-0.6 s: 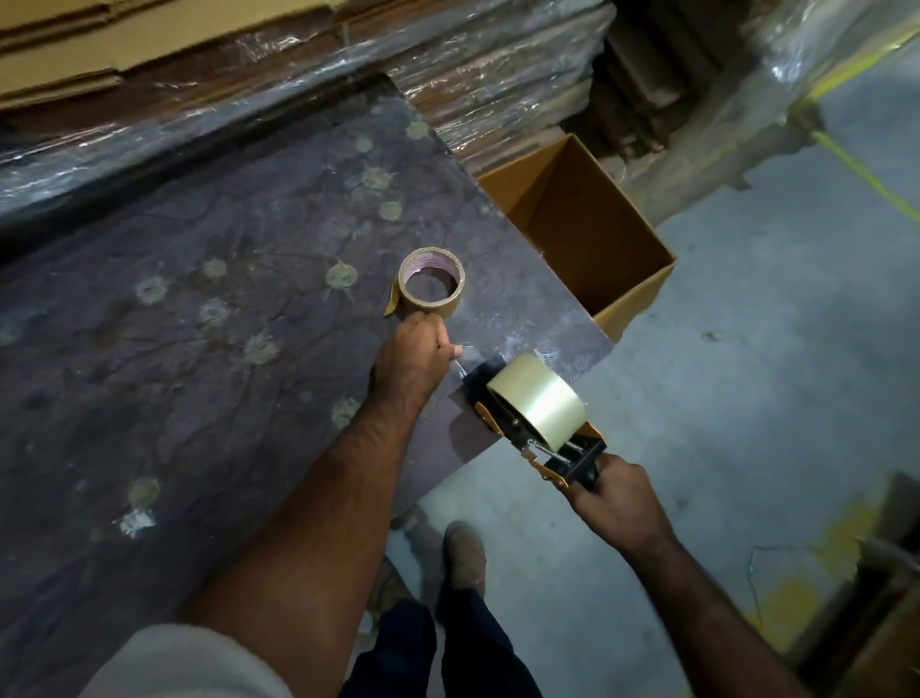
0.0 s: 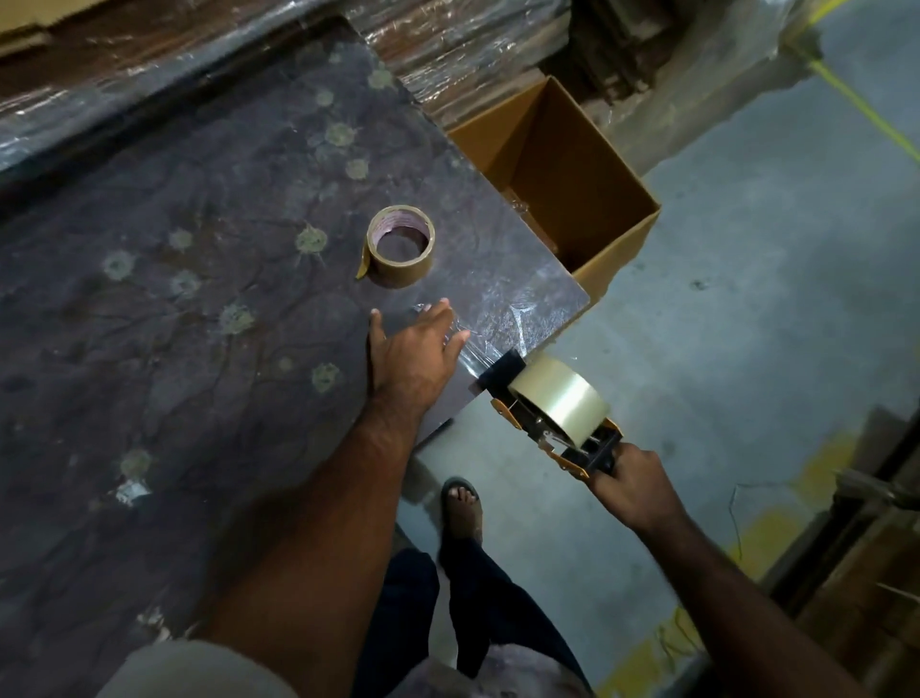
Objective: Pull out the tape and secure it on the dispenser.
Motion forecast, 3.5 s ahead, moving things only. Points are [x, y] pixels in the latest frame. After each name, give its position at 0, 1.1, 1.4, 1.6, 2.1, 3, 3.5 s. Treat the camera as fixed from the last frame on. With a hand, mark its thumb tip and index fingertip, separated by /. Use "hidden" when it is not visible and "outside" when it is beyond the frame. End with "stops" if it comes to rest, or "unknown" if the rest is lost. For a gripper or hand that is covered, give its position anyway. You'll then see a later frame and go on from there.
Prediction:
yellow tape dispenser with clear tape roll: [553, 416] [555, 332] [407, 313] [264, 327] [277, 217] [392, 145] [355, 167]
left hand: [464, 330]/[451, 311] [393, 277]/[415, 295] [197, 298]/[225, 320] [25, 337]/[90, 355] [82, 304]/[101, 305] [307, 274]/[282, 281] [310, 277]/[285, 279]
right hand: [570, 459]/[591, 471] [522, 405]/[550, 421] [383, 393]/[414, 421] [265, 420]/[296, 443] [302, 319]/[340, 291] [425, 196]/[452, 187] [385, 239]/[406, 223]

